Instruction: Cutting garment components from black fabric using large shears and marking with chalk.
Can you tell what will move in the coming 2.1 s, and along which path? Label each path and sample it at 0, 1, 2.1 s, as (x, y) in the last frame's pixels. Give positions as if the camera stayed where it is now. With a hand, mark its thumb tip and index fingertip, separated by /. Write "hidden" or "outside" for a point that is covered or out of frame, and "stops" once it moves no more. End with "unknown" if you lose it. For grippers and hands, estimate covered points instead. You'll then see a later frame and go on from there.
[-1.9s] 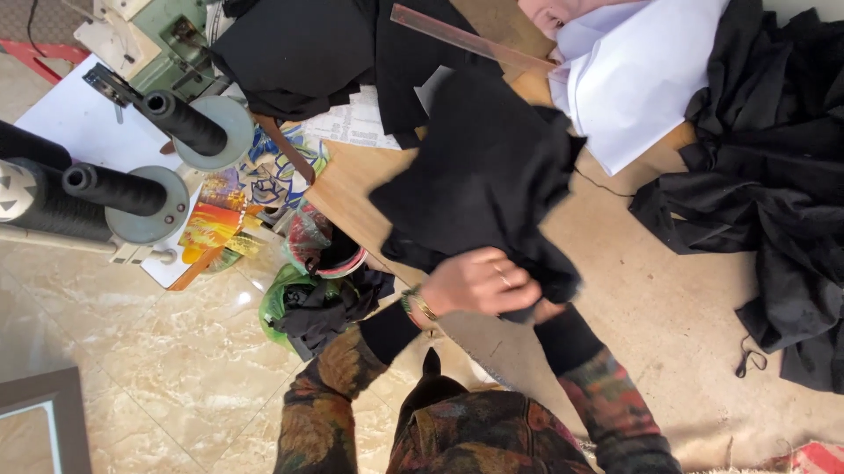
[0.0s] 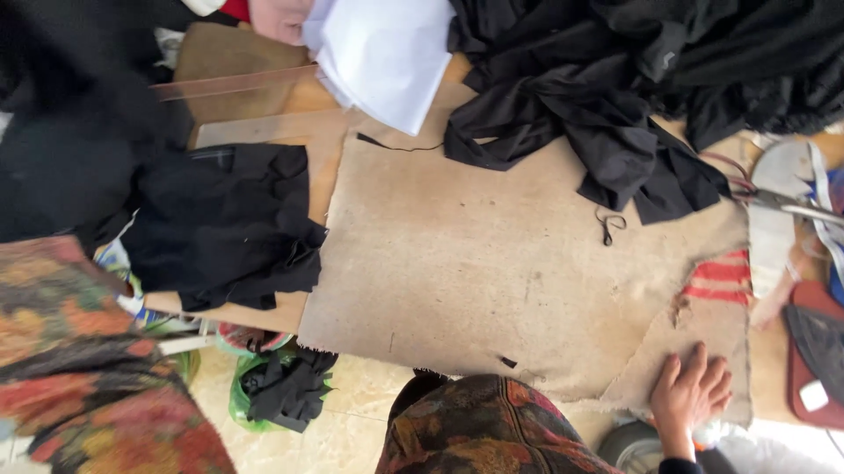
long black fabric panel: (92, 66) (342, 181) (428, 221)
left hand: (72, 113)/(75, 110) (441, 271)/(435, 253) (318, 199)/(293, 192)
right hand: (674, 357)/(703, 345) (534, 288)/(540, 268) (751, 310)/(742, 291)

